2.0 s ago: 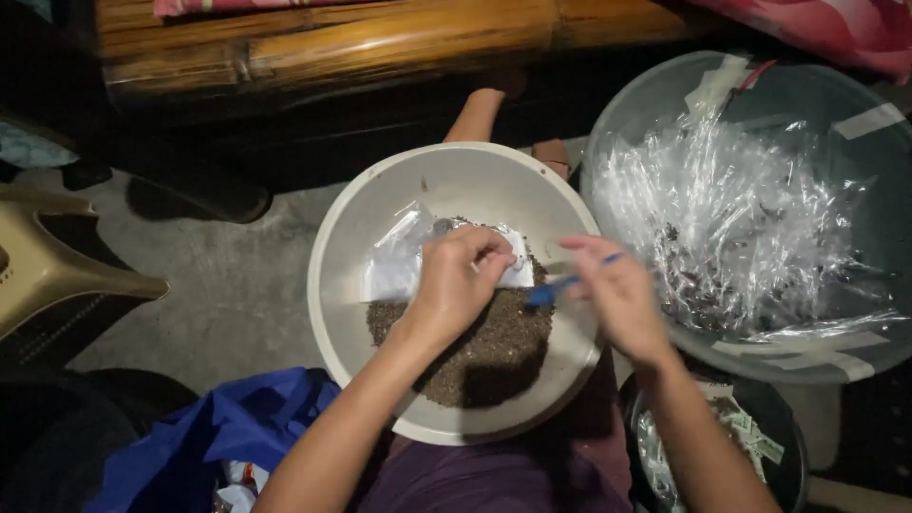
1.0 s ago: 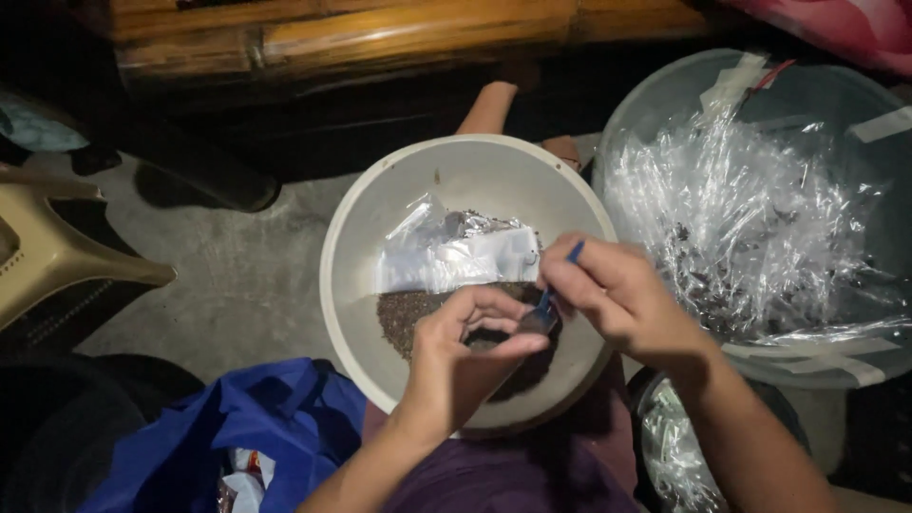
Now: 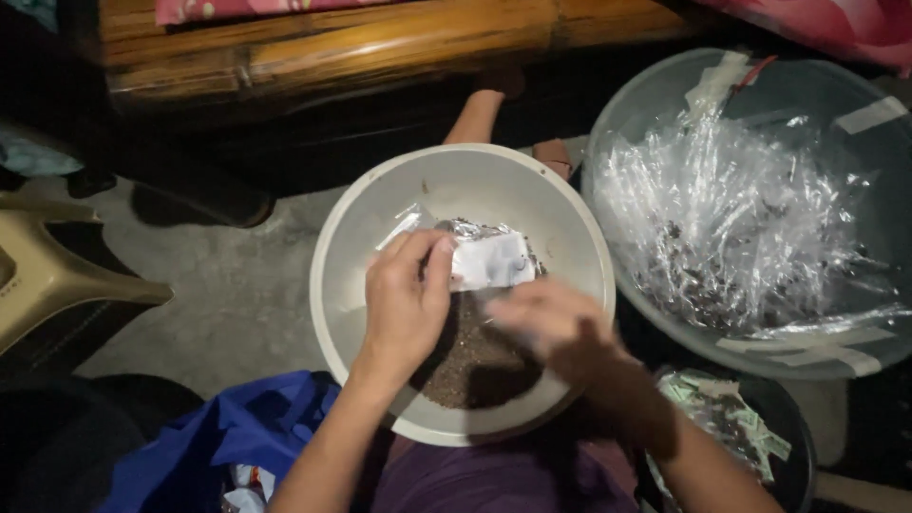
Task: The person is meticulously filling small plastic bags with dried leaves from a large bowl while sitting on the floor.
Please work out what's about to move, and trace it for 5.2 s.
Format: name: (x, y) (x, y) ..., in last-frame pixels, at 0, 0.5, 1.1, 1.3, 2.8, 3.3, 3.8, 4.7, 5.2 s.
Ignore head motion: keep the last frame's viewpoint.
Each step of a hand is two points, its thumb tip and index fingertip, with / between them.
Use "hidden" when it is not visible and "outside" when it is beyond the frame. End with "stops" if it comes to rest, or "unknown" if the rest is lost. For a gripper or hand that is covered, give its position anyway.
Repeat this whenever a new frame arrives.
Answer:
small blue plastic spoon: (544, 268) (545, 262) (570, 288) (553, 307) hidden (553, 283) (550, 273) (545, 258) (549, 303)
small clear plastic bag: (470, 292) (514, 294) (531, 299) (501, 282) hidden hidden hidden hidden hidden
small clear plastic bag: hidden hidden hidden hidden (450, 344) (499, 368) (492, 305) (516, 294) (510, 315)
left hand: (452, 244)/(462, 247) (497, 277)/(517, 271) (526, 316)/(526, 283) (471, 228)/(478, 238) (477, 305)/(426, 270) (537, 349)/(514, 300) (535, 315)/(514, 269) (504, 287)/(524, 283) (504, 298)/(501, 290)
right hand: (494, 325)/(524, 301) (523, 260)/(535, 261) (535, 281)/(536, 262) (515, 296)/(520, 301) (482, 326)/(468, 329) (558, 276)/(539, 278) (493, 336)/(488, 291) (523, 253)/(537, 259) (528, 315)/(529, 335)

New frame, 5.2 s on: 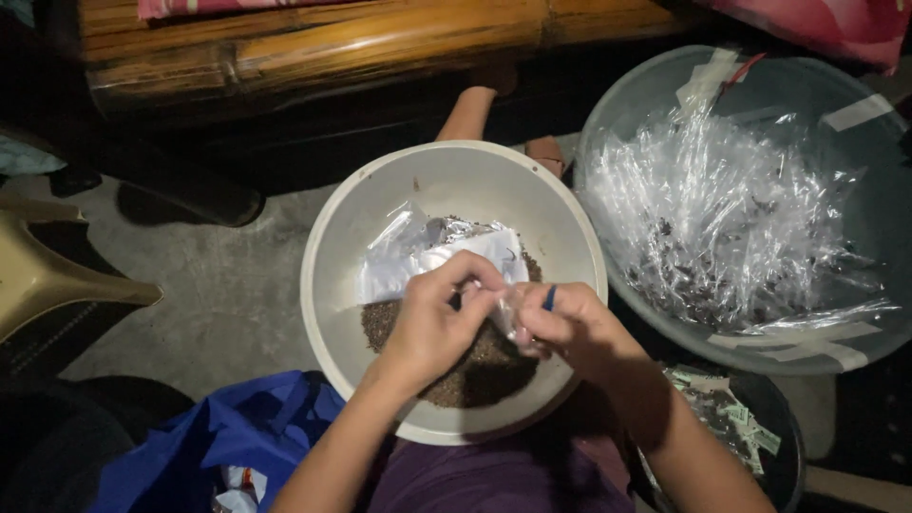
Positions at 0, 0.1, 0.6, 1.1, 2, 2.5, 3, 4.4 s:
small blue plastic spoon: (549, 301) (556, 275) hidden hidden (595, 269) (515, 299) (471, 307) (640, 247)
small clear plastic bag: (510, 313) (516, 304) (566, 296) (691, 191) hidden hidden hidden hidden
small clear plastic bag: hidden hidden hidden (520, 268) (521, 268) (503, 276) (435, 308) (549, 277)
left hand: (505, 296)/(502, 288) (510, 306)/(509, 291) (447, 167)/(447, 170) (513, 279)/(521, 274) (519, 277)/(522, 273) (493, 273)/(497, 268) (443, 298)/(408, 276) (497, 299)/(505, 318)
right hand: (528, 313)/(529, 333) (533, 279)/(532, 293) (569, 283)/(570, 289) (683, 222)/(672, 219) (602, 249)/(583, 247) (519, 283)/(511, 244) (465, 302)/(471, 312) (603, 229)/(596, 239)

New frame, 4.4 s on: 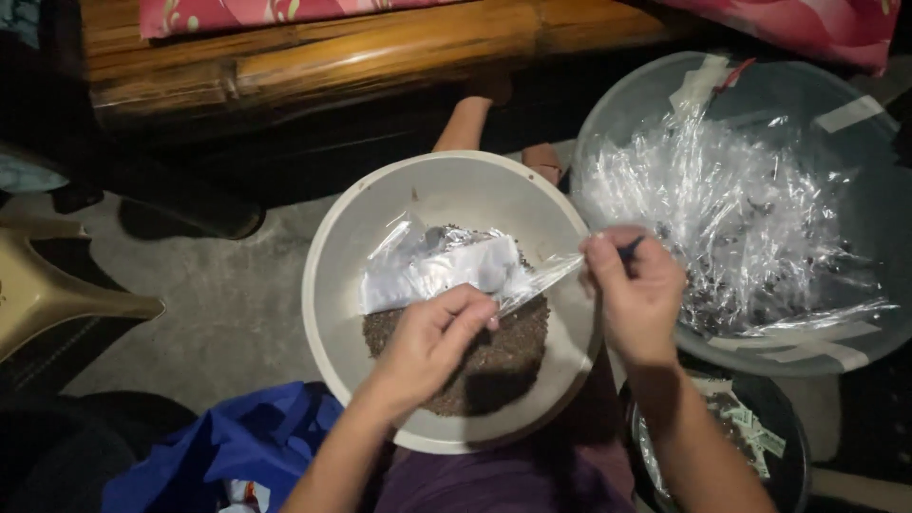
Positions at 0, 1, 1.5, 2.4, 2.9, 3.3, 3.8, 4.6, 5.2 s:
small blue plastic spoon: (627, 251) (529, 290) (553, 292) hidden hidden hidden (482, 309) hidden hidden
small clear plastic bag: (539, 282) (497, 324) (510, 312) (572, 292) (687, 201) hidden hidden hidden hidden
small clear plastic bag: hidden hidden hidden hidden (517, 278) (488, 284) (458, 360) (487, 303) (463, 332)
left hand: (487, 305)/(496, 323) (488, 326)/(498, 320) (513, 336)/(501, 326) (478, 196)/(474, 198) (515, 287)/(518, 278) (497, 290)/(507, 279) (478, 349)/(443, 338) (505, 311)/(487, 284) (459, 279)/(472, 268)
right hand: (591, 233)/(584, 244) (504, 298)/(512, 294) (523, 297)/(517, 297) (589, 282)/(587, 275) (681, 230)/(676, 219) (487, 314)/(474, 319) (484, 298)/(473, 318) (474, 336)/(477, 294) (483, 370)/(467, 386)

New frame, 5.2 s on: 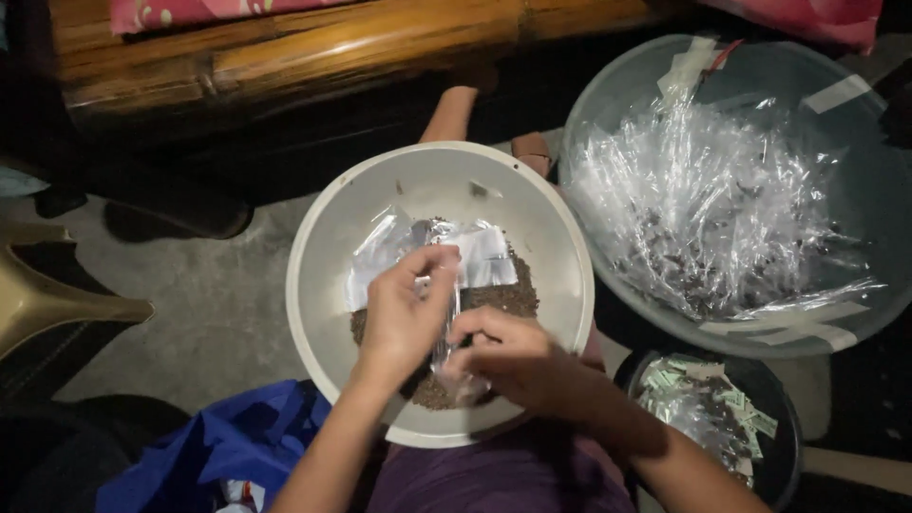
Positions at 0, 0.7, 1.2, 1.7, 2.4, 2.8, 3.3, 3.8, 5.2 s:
small blue plastic spoon: hidden (538, 282) (517, 306) (540, 291) (573, 270) (475, 288) (517, 285) hidden (509, 293)
small clear plastic bag: (450, 325) (496, 293) (479, 294) (601, 245) hidden hidden hidden hidden hidden
small clear plastic bag: hidden hidden hidden hidden (491, 267) (440, 319) (467, 359) (462, 318) (478, 311)
left hand: (446, 272)/(459, 260) (494, 318)/(486, 293) (440, 242)/(449, 245) (484, 173)/(484, 171) (489, 266)/(488, 260) (451, 345)/(423, 333) (490, 365)/(466, 350) (489, 285)/(451, 249) (457, 291)/(462, 288)
right hand: (470, 363)/(455, 379) (504, 284)/(504, 268) (487, 302)/(486, 302) (607, 245)/(605, 245) (575, 241)/(559, 273) (469, 309)/(466, 311) (521, 257)/(506, 285) (461, 341)/(456, 330) (469, 295)/(471, 286)

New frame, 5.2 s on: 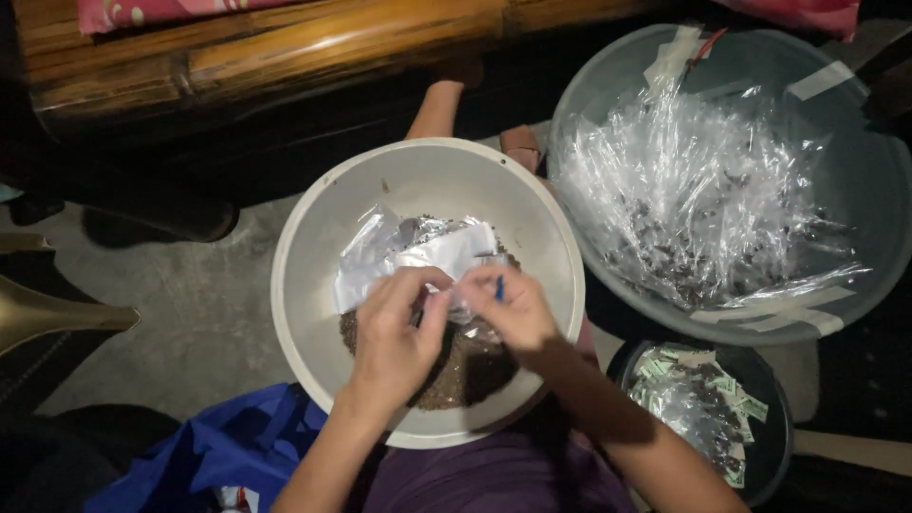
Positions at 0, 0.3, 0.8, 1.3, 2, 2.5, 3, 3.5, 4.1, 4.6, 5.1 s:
small blue plastic spoon: (499, 289) (498, 316) (522, 307) hidden hidden (682, 244) (635, 260) (548, 289) hidden hidden (702, 221)
small clear plastic bag: (467, 309) (452, 308) (478, 319) (438, 297) (658, 243) hidden hidden hidden hidden hidden hidden
small clear plastic bag: hidden hidden hidden hidden (382, 271) (400, 279) hidden hidden hidden hidden (366, 280)
bunch of filled clear plastic bags: hidden hidden hidden hidden (625, 196) (629, 204) (586, 189) (513, 219) (462, 240) (469, 225) (636, 199)
left hand: (445, 290)/(450, 286) (454, 297)/(449, 286) (485, 335)/(478, 303) (336, 210)/(349, 232) (381, 256)/(376, 245) (402, 267)/(400, 257) (513, 267)/(506, 251) (536, 279)/(523, 217) (463, 206)/(461, 252) (513, 240)/(500, 253) (317, 207)/(313, 210)
right hand: (458, 293)/(460, 284) (454, 314)/(458, 321) (477, 307)/(485, 303) (475, 324)/(481, 342) (659, 260)/(665, 257) (652, 239)/(663, 245) (592, 249)/(598, 211) (517, 287)/(523, 307) (487, 272)/(485, 298) (524, 294)/(500, 282) (682, 218)/(686, 218)

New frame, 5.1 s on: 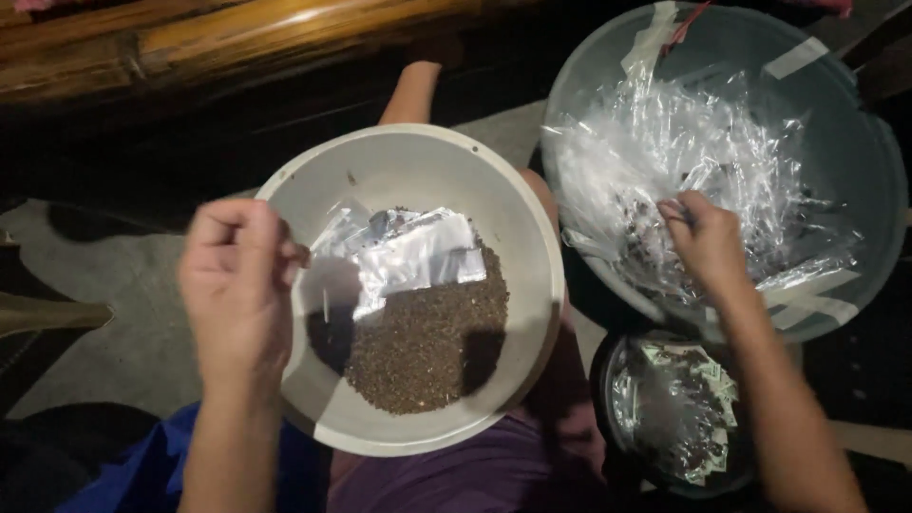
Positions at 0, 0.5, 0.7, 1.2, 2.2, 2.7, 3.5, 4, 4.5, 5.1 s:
small blue plastic spoon: (687, 217) hidden hidden hidden hidden hidden (528, 307) (448, 292) (469, 282) hidden
small clear plastic bag: (325, 292) (357, 264) (349, 261) (410, 252) (406, 277) (395, 279) (418, 283) (293, 376) (428, 364) (422, 293)
bunch of filled clear plastic bags: (620, 192) (600, 183) stops
large taped gray-green basin: (724, 174) (721, 165) (711, 178) (704, 192) stops
small black tub of labeled packets: (677, 413) (677, 413) (677, 413) (677, 413) (666, 414) (684, 400) (648, 435) stops
left hand: (265, 213)/(262, 216) (336, 216)/(329, 213) (335, 220)/(326, 216) (415, 249)/(420, 240) (409, 270)/(413, 261) (385, 277)/(391, 263) (419, 274)/(420, 261) (297, 323)/(215, 312) (456, 353)/(436, 319) (435, 302)/(408, 246)
right hand: (667, 213)/(671, 213) (577, 231)/(587, 202) (589, 236)/(614, 219) (620, 203)/(651, 166) (561, 432)/(555, 419) (599, 399)/(593, 387) (538, 287)/(529, 262) (449, 301)/(443, 301) (465, 273)/(458, 292) (421, 324)/(416, 305)

